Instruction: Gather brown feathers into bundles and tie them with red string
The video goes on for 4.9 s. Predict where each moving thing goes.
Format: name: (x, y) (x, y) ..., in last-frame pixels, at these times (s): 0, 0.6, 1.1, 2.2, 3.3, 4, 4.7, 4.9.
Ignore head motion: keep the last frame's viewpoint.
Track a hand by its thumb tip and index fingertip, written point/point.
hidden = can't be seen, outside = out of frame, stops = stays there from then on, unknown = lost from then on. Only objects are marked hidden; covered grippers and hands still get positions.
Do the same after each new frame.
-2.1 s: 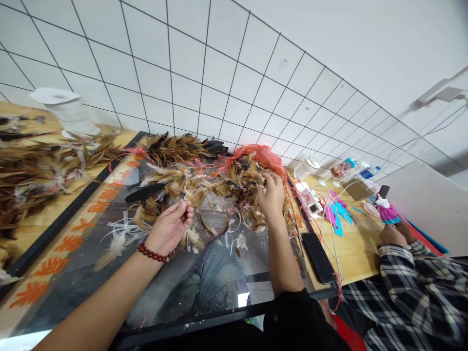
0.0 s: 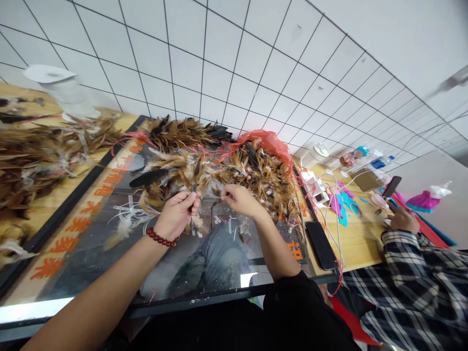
small bundle of brown feathers: (197, 181) (199, 185) (201, 185) (193, 178) (198, 183) (199, 187) (163, 168) (165, 169)
left hand: (202, 196)/(200, 200) (207, 196)/(205, 199) (207, 200)/(205, 203) (197, 189)/(197, 192) (206, 198)/(205, 200) (209, 201)/(208, 206) (175, 176)/(175, 179) (177, 178)/(177, 181)
right hand: (225, 198)/(223, 201) (210, 196)/(218, 191) (201, 197)/(211, 194) (223, 191)/(224, 190) (203, 191)/(205, 190) (207, 189)/(210, 193) (221, 191)/(213, 193) (238, 191)/(230, 192)

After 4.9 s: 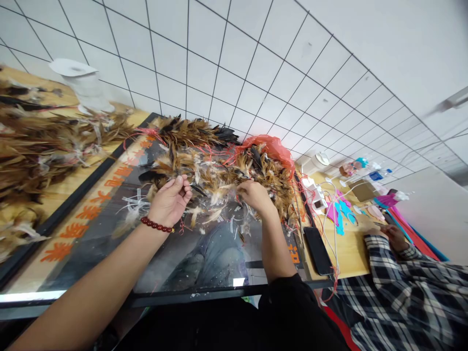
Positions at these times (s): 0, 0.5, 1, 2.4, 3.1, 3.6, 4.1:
small bundle of brown feathers: (176, 166) (190, 169) (205, 184) (193, 178) (203, 182) (193, 175) (196, 180)
left hand: (186, 175)/(187, 177) (194, 182)/(195, 182) (206, 195)/(207, 195) (199, 189)/(201, 191) (209, 195)/(204, 201) (201, 185)/(199, 189) (202, 190)/(203, 192)
right hand: (242, 192)/(234, 192) (235, 187)/(229, 185) (215, 195)/(214, 195) (219, 193)/(214, 193) (221, 191)/(218, 191) (234, 189)/(227, 186) (224, 184)/(226, 187)

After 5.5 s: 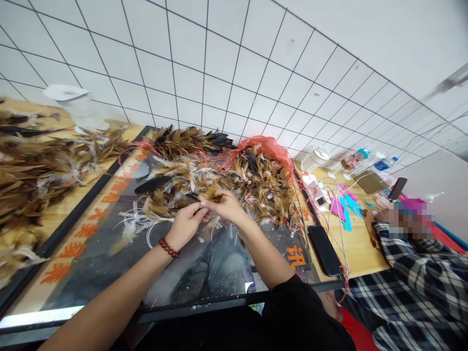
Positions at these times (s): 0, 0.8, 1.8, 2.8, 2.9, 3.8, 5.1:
small bundle of brown feathers: (208, 195) (189, 186) (189, 186) (190, 184) (189, 184) (201, 191) (194, 191)
left hand: (212, 209)/(211, 212) (191, 198)/(194, 198) (194, 200)/(195, 198) (197, 197)/(197, 198) (195, 197)/(196, 197) (211, 208)/(206, 214) (205, 205)/(204, 204)
right hand: (200, 203)/(205, 204) (207, 219)/(206, 223) (211, 219)/(211, 222) (216, 214)/(212, 212) (215, 217)/(212, 216) (213, 199)/(214, 200) (205, 197)/(207, 199)

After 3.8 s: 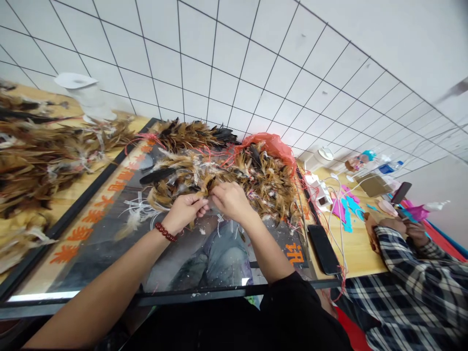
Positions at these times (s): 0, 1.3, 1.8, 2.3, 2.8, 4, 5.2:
left hand: (213, 201)/(208, 207) (208, 198)/(206, 197) (205, 193)/(201, 196) (204, 192)/(200, 195) (209, 196)/(205, 200) (215, 206)/(216, 209) (208, 195)/(211, 197)
right hand: (215, 193)/(216, 194) (208, 190)/(210, 192) (205, 195)/(207, 191) (207, 192)/(209, 187) (214, 192)/(208, 195) (207, 196)/(212, 196) (201, 197)/(207, 203)

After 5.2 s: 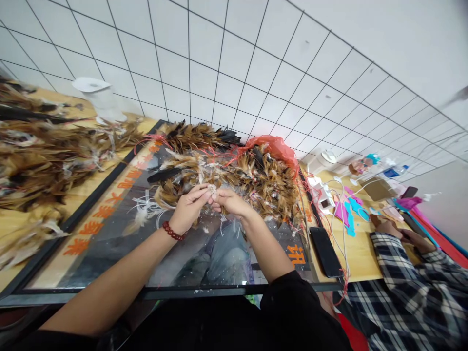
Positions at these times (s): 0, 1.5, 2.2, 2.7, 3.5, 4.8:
small bundle of brown feathers: (211, 192) (199, 196) (218, 189) (232, 190) (223, 181) (231, 180)
thin white tie string: hidden (227, 207) (231, 184) (239, 183) (233, 178) (238, 175)
left hand: (213, 194)/(215, 197) (205, 186)/(203, 190) (232, 184)/(224, 191) (242, 189)/(234, 194) (233, 173)/(224, 173) (237, 173)/(231, 172)
right hand: (206, 196)/(212, 202) (233, 208)/(230, 210) (241, 183)/(236, 184) stops

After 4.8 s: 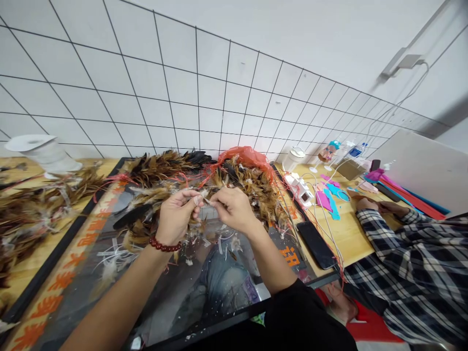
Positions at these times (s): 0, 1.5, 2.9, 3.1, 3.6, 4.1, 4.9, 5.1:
small bundle of brown feathers: (200, 206) (205, 204) (203, 212) (206, 213) (203, 214) (201, 212) (204, 221) (206, 222)
left hand: (204, 198)/(200, 197) (207, 199)/(205, 203) (200, 201)/(205, 201) (199, 202)/(203, 202) (197, 201)/(201, 205) (194, 194)/(196, 200) (204, 197)/(201, 204) (209, 201)/(206, 205)
right hand: (213, 204)/(210, 208) (221, 193)/(216, 190) (201, 203)/(207, 206) (203, 201)/(207, 203) (209, 201)/(206, 205) (209, 201)/(204, 202) (208, 202)/(211, 207) (211, 201)/(210, 206)

